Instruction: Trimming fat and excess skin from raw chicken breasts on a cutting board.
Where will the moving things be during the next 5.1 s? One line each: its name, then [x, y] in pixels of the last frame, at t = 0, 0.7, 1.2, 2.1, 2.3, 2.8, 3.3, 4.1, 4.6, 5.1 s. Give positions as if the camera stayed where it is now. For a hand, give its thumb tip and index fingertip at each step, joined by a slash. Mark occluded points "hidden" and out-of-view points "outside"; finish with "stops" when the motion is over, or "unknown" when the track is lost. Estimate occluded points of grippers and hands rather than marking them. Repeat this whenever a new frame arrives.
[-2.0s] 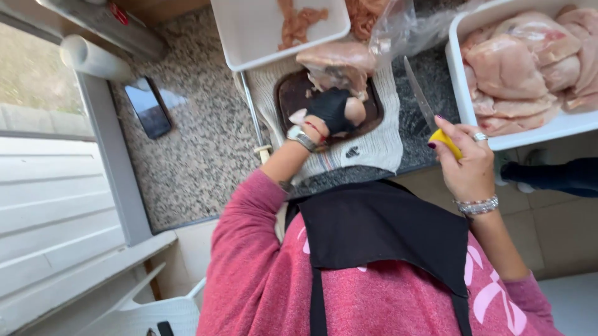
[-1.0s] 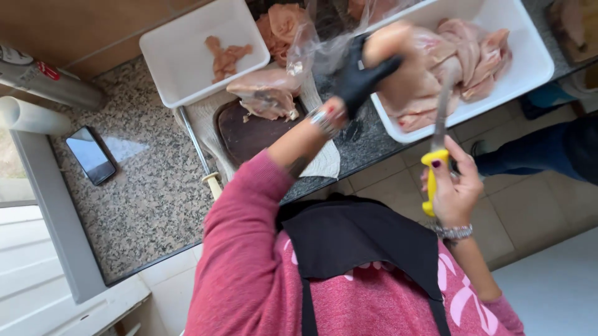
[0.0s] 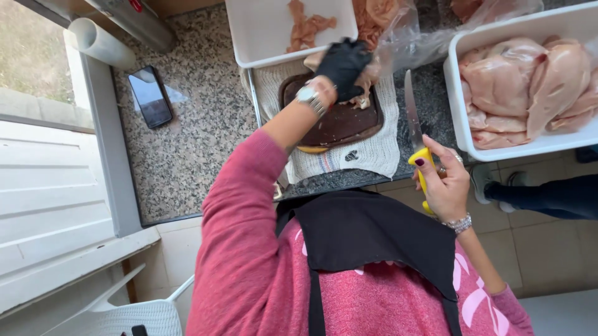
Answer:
yellow-handled knife: [418, 145] [403, 150] [381, 138] [364, 133] [360, 131] [357, 131] [361, 131] [364, 141] [345, 137] [337, 128]
bone-in chicken breast piece: [348, 73] [324, 117] [333, 111] [339, 108] [339, 109] [336, 106] [332, 104] [314, 91] [325, 93] [324, 92]
left hand: [355, 88]/[363, 64] [310, 127]/[319, 94] [333, 84]/[321, 94] [333, 112]/[329, 93] [336, 111]/[331, 92] [333, 110]/[326, 93] [322, 116]/[320, 97] [331, 130]/[314, 110] [331, 124]/[302, 86] [334, 123]/[301, 85]
right hand: [419, 163]/[424, 141] [408, 163]/[409, 141] [396, 166]/[389, 135] [378, 153]/[366, 136] [375, 150]/[362, 134] [374, 150]/[360, 133] [384, 154]/[368, 131] [373, 150]/[361, 128] [353, 148]/[342, 128] [340, 134]/[333, 121]

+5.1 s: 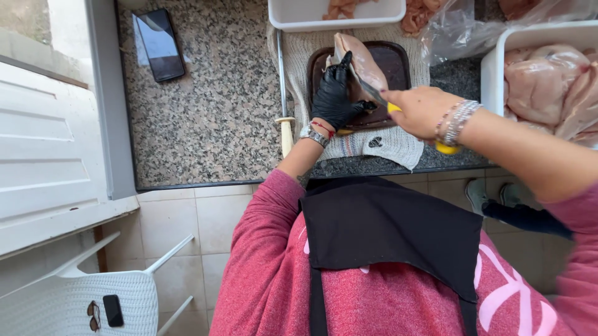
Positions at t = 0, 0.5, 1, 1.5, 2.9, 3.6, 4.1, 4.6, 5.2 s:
yellow-handled knife: [391, 105] [382, 104] [383, 118] [378, 124] [418, 114] [413, 100] [435, 115] [446, 127] [389, 94]
bone-in chicken breast piece: [360, 69] [356, 65] [357, 67] [352, 64] [361, 84] [361, 90] [357, 85] [357, 80] [352, 83]
left hand: [371, 103]/[348, 54] [365, 95]/[346, 50] [357, 91]/[346, 48] [354, 74]/[335, 52] [371, 109]/[374, 98] [364, 119]/[370, 111] [351, 117]/[354, 108] [353, 95]/[360, 88] [355, 115]/[363, 102]
right hand: [396, 111]/[385, 97] [393, 115]/[387, 110] [391, 139]/[387, 113] [387, 151]/[382, 129] [422, 121]/[414, 112] [425, 108]/[409, 104] [455, 121]/[437, 116] [462, 137]/[448, 125] [389, 101]/[388, 94]

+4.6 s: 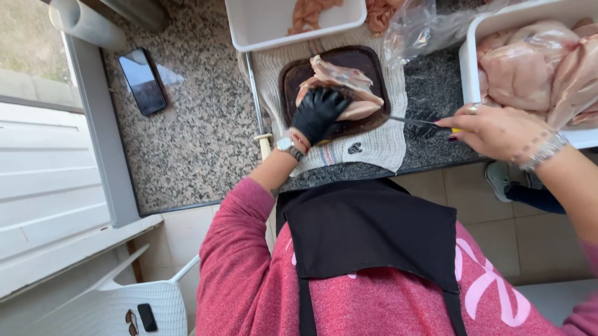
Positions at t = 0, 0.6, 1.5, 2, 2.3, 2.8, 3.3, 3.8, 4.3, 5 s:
yellow-handled knife: [439, 125] [375, 101] [416, 115] [390, 122] [370, 111] [406, 127] [392, 125] [382, 114] [382, 123] [371, 120]
left hand: [342, 104]/[348, 96] [349, 121]/[356, 107] [338, 130]/[347, 115] [339, 131]/[338, 122] [342, 133]/[338, 123] [336, 126]/[339, 122] [328, 96]/[344, 86] [322, 98]/[342, 82] [327, 103]/[325, 78] [326, 110]/[333, 77]
right hand: [456, 134]/[441, 123] [376, 107]/[375, 101] [424, 124]/[417, 116] [400, 131]/[394, 122] [370, 121]/[372, 112] [410, 132]/[406, 125] [398, 133]/[396, 125] [387, 127]/[382, 116] [387, 133]/[385, 125] [372, 128]/[371, 120]

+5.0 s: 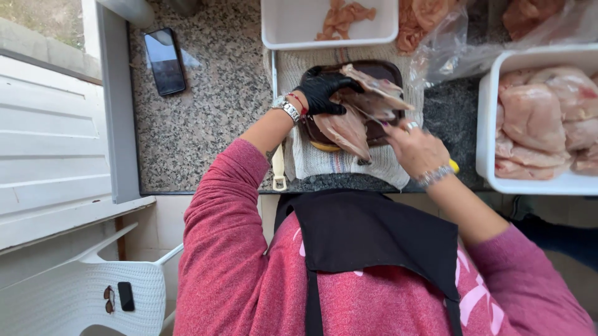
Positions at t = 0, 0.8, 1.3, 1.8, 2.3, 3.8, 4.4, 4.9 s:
yellow-handled knife: [391, 129] [380, 124] [388, 128] [388, 128] [387, 134] [409, 132] [364, 149] [351, 149]
bone-in chicken breast piece: [376, 93] [379, 92] [380, 88] [381, 81] stops
boneless chicken fillet: hidden hidden hidden [339, 131] [340, 133] [354, 107] [348, 108] [364, 109]
left hand: [345, 114]/[357, 83] [342, 120]/[360, 82] [338, 121]/[359, 80] [329, 120]/[348, 80] [330, 146]/[345, 114] [346, 99]/[334, 77] [316, 112]/[309, 108] [326, 119]/[319, 115]
right hand: [390, 137]/[390, 129] [380, 135]/[378, 128] [387, 138]/[384, 127] [367, 124]/[363, 111] [391, 148]/[389, 135] [410, 150]/[413, 130] [365, 170]/[364, 141] [355, 171]/[352, 149]

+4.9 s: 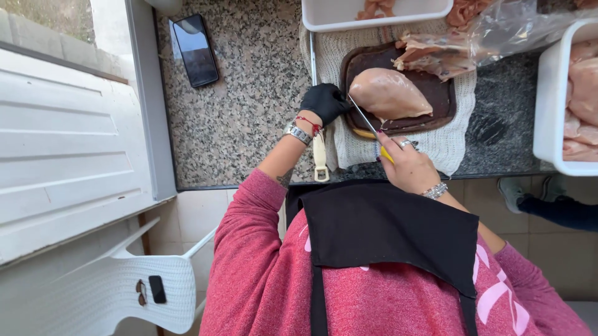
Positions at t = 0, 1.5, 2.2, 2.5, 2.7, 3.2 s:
yellow-handled knife: [377, 135] [484, 155] [407, 136] [398, 135] [395, 139] [417, 143]
boneless chicken fillet: [388, 93] [361, 97] stops
left hand: [349, 105]/[341, 101] outside [349, 152]/[353, 139] [353, 145]/[351, 123] [351, 147]/[352, 126] [345, 146]/[344, 131]
right hand: [381, 158]/[377, 135] [473, 170]/[490, 144] [419, 157]/[411, 137] [407, 153]/[397, 135] [404, 153]/[393, 137] [431, 157]/[412, 142]

